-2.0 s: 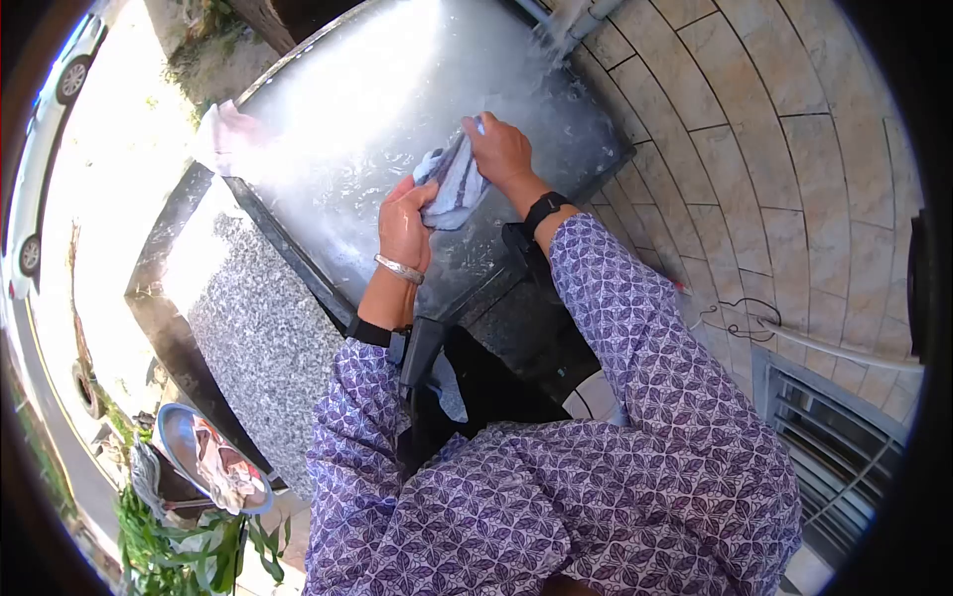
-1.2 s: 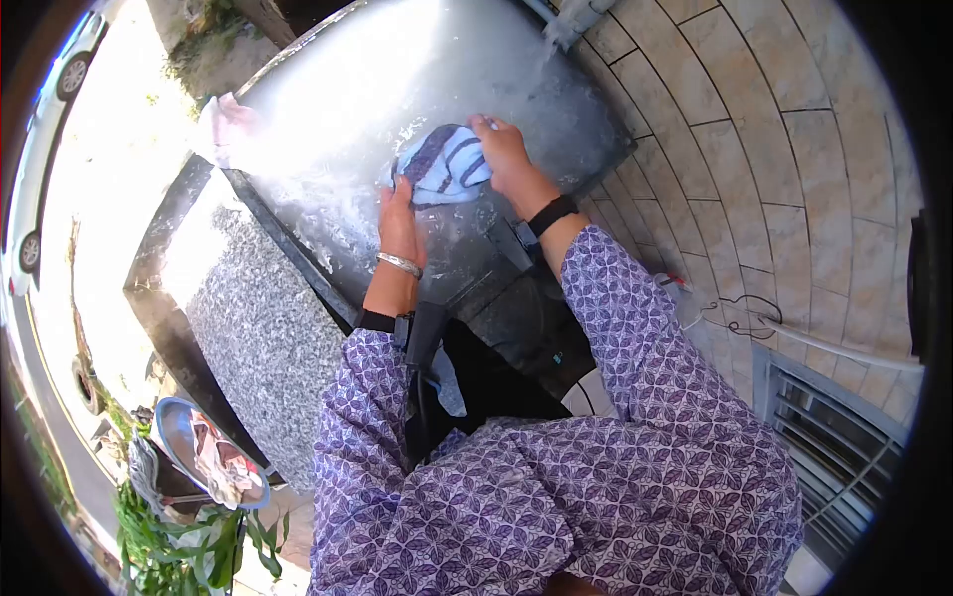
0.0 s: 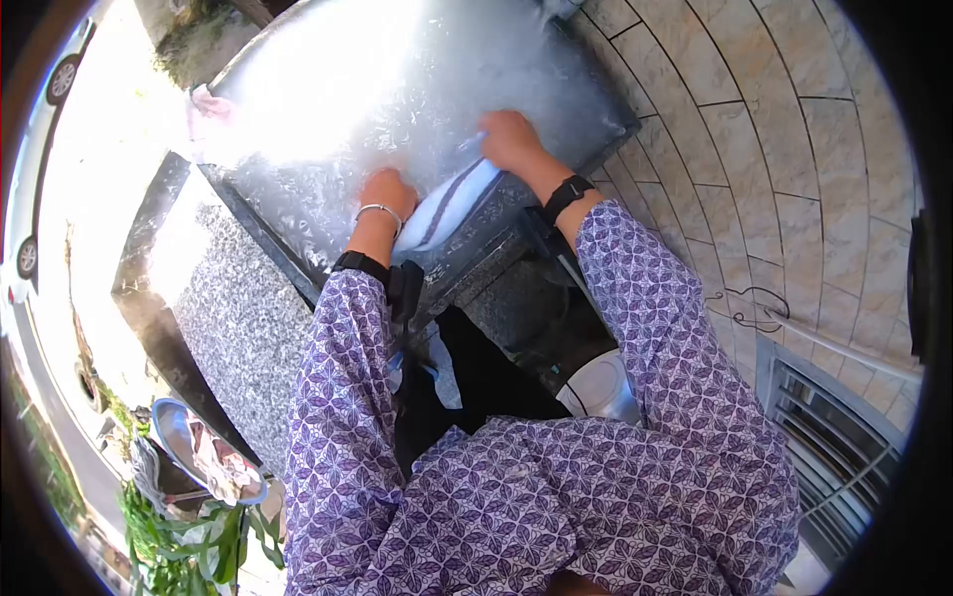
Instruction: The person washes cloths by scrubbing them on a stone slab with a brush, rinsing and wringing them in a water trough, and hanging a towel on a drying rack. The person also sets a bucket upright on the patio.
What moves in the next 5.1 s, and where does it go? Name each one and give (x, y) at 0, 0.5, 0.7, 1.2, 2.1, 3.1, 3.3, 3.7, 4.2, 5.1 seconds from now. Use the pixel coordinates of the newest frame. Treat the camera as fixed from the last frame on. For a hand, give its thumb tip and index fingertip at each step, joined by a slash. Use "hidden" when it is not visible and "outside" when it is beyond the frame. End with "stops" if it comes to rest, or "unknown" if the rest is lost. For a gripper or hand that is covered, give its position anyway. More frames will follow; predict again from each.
blue striped towel: (450, 204) (462, 175) (459, 189) (467, 153) (426, 116) (472, 15) (466, 84) (424, 111) (451, 133) (234, 357)
left hand: (402, 186)/(395, 180) (405, 138)/(402, 132) (402, 153)/(398, 140) (385, 137)/(373, 140) (380, 163)/(377, 155) outside (410, 75)/(405, 78) (439, 188)/(421, 164) (455, 140)/(446, 121) (198, 431)/(198, 410)
right hand: (491, 141)/(490, 137) (473, 123)/(459, 101) (481, 138)/(476, 129) (502, 85)/(508, 72) (504, 124)/(495, 117) outside (549, 49)/(544, 46) (504, 147)/(495, 147) (453, 133)/(450, 133) (231, 245)/(235, 236)

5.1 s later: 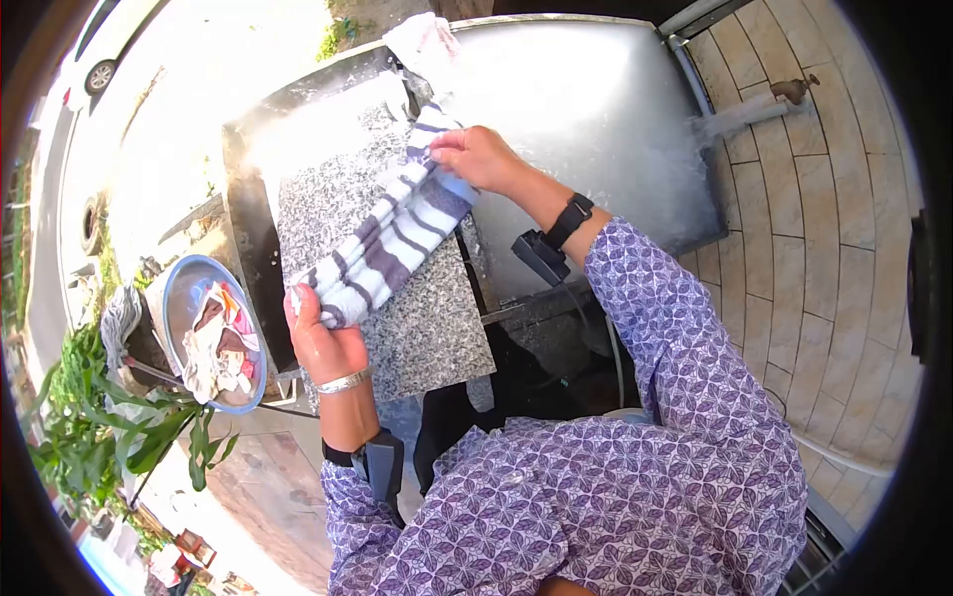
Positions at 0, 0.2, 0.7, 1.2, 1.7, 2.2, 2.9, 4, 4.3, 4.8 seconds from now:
blue striped towel: (384, 238) (372, 281) (341, 309) (296, 276) (275, 300) (314, 319) (297, 291) (316, 315) (315, 311) (326, 336)
scrubbing brush: hidden (401, 86) (373, 94) (543, 123) (564, 183) (347, 171) (336, 334) (366, 148) (359, 109) (359, 109)
left hand: (300, 283)/(305, 266) (276, 363)/(281, 346) (285, 406)/(287, 389) (194, 284)/(211, 250) (222, 375)/(233, 326) (297, 390)/(301, 379) (301, 405)/(301, 398) (293, 404)/(293, 395) (294, 413)/(291, 401) (253, 330)/(253, 319)
right hand: (437, 151)/(435, 148) (393, 102)/(400, 83) (370, 100)/(374, 86) (538, 154)/(547, 105) (554, 173)/(556, 157) (340, 220)/(328, 190) (325, 310)/(293, 283) (357, 178)/(342, 149) (345, 269)/(368, 265) (381, 320)/(369, 307)

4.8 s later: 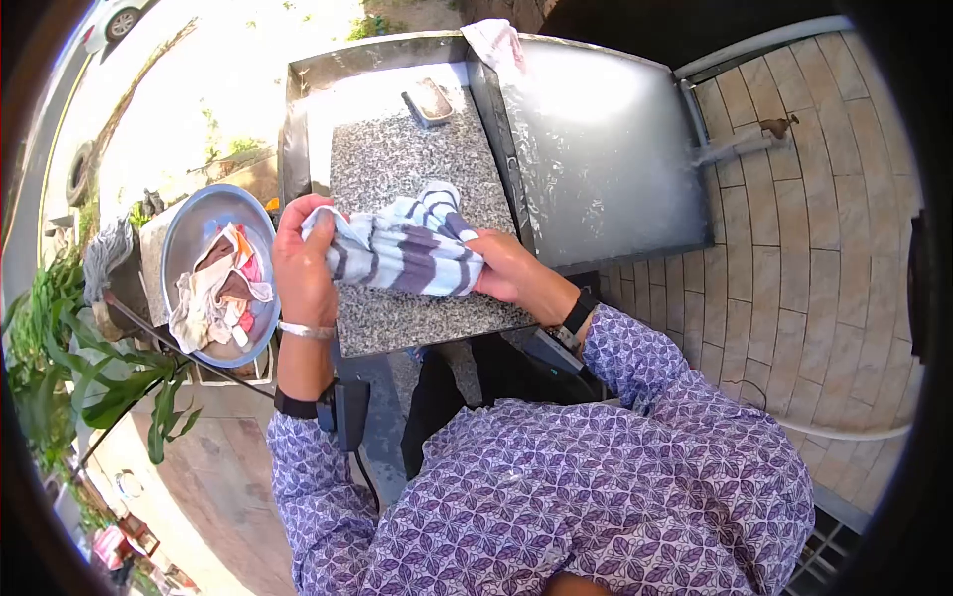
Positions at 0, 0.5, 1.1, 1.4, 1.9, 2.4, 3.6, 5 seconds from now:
blue striped towel: (405, 249) (429, 238) (409, 202) (420, 227) (423, 203) (385, 245) (322, 297) (342, 595)
left hand: (344, 219)/(344, 210) (364, 238)/(399, 212) (415, 192)/(406, 169) (433, 195)/(410, 162) (366, 185)/(402, 163) (336, 178)/(340, 166) (286, 259)/(292, 251) outside
right hand: (453, 248)/(437, 238) (472, 213)/(429, 213) (414, 270)/(414, 256) (423, 278)/(424, 268) (440, 179)/(401, 202) (390, 279)/(379, 274) (334, 311)/(332, 288) outside/(329, 591)

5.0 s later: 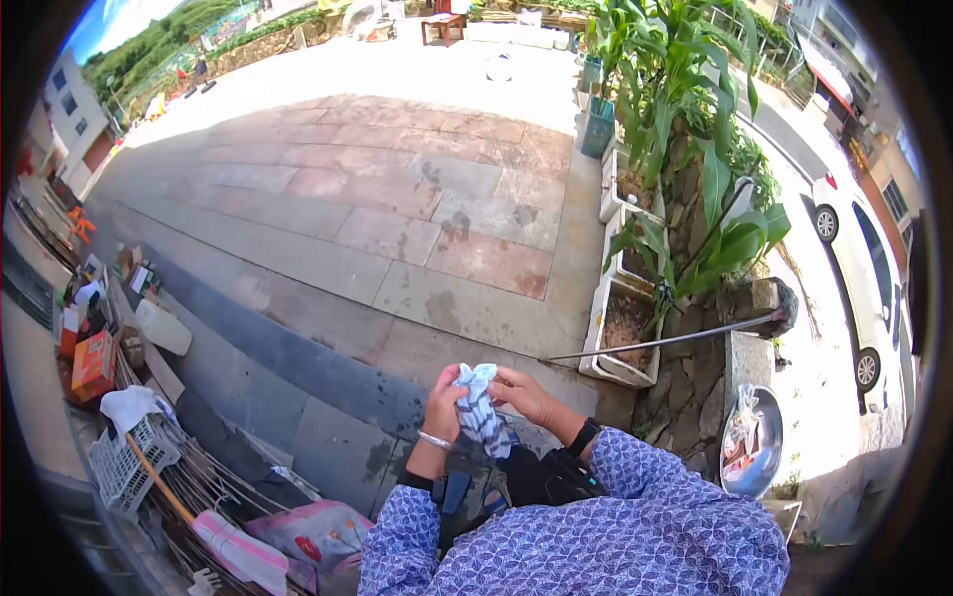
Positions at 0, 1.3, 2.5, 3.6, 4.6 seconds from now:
blue striped towel: (481, 407) (397, 80) (373, 15) outside outside
left hand: (462, 387)/(466, 365) (361, 84)/(362, 85) (355, 17)/(355, 18) outside outside
right hand: (488, 387)/(481, 376) (435, 79)/(437, 79) (400, 11)/(401, 10) outside outside

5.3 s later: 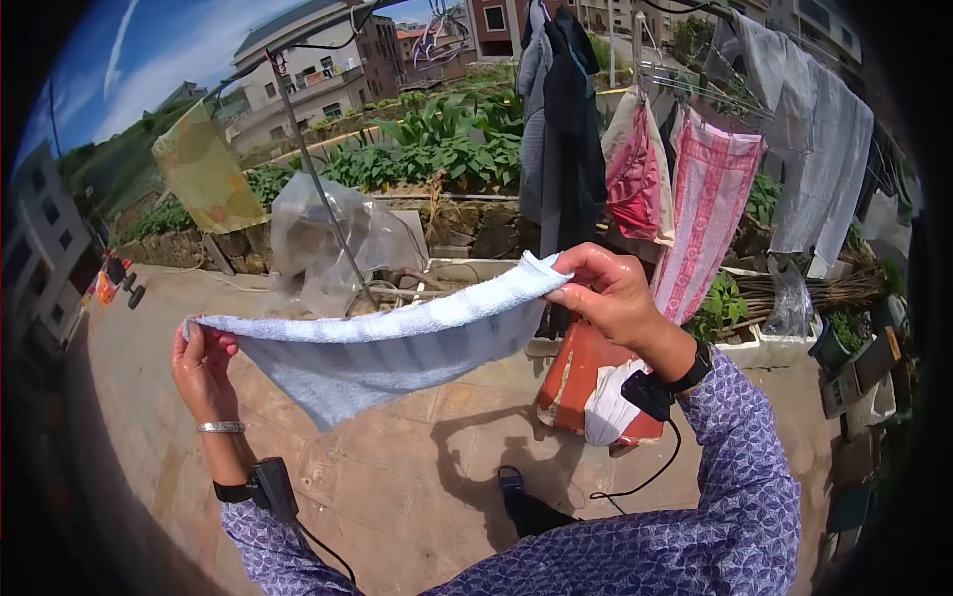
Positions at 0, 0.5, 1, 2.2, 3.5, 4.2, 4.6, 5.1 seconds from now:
blue striped towel: (380, 346) (355, 77) (417, 20) hidden hidden hidden hidden hidden
white cloth: (614, 402) (614, 402) (614, 402) (623, 397) (498, 401) (642, 472) (665, 477) (735, 404)
left hand: (192, 326)/(200, 318) (205, 104)/(211, 94) outside (448, 316)/(450, 319) (482, 349)/(505, 364) (622, 442)/(638, 443) (683, 416)/(695, 410) (734, 314)/(742, 313)
right hand: (557, 289)/(555, 272) outside outside (599, 410)/(606, 412) (508, 382)/(512, 385) (643, 469)/(651, 462) (702, 504)/(702, 499) (740, 417)/(755, 406)

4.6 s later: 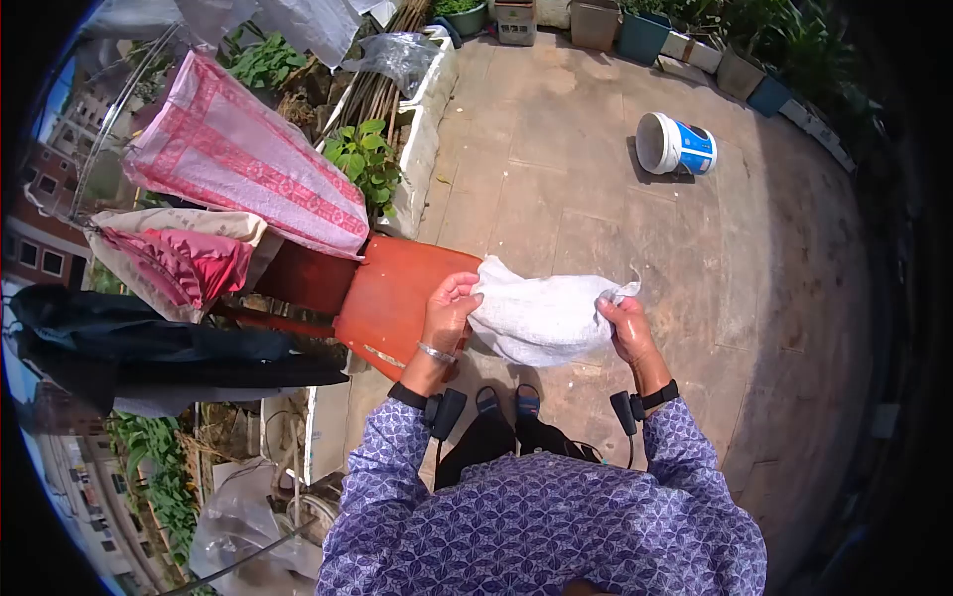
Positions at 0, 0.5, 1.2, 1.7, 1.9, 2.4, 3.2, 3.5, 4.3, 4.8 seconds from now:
white cloth: (543, 316) (484, 201) (426, 274) (523, 146) (523, 145) (421, 76) (407, 248) (426, 265) (448, 259) hidden
left hand: (480, 298)/(477, 278) (374, 175)/(376, 163) (366, 322)/(366, 319) (449, 163)/(449, 155) (440, 156)/(440, 149) (296, 121)/(299, 109) (353, 317)/(349, 307) (403, 322)/(394, 315) (515, 289)/(506, 296) (564, 197)/(560, 196)
right hand: (600, 296)/(592, 290) (515, 237)/(509, 209) (475, 299)/(476, 298) (586, 140)/(581, 141) (586, 117)/(575, 113) (456, 32)/(445, 14) (464, 316)/(463, 319) (471, 332)/(472, 335) (688, 224)/(685, 214) (762, 243)/(760, 243)

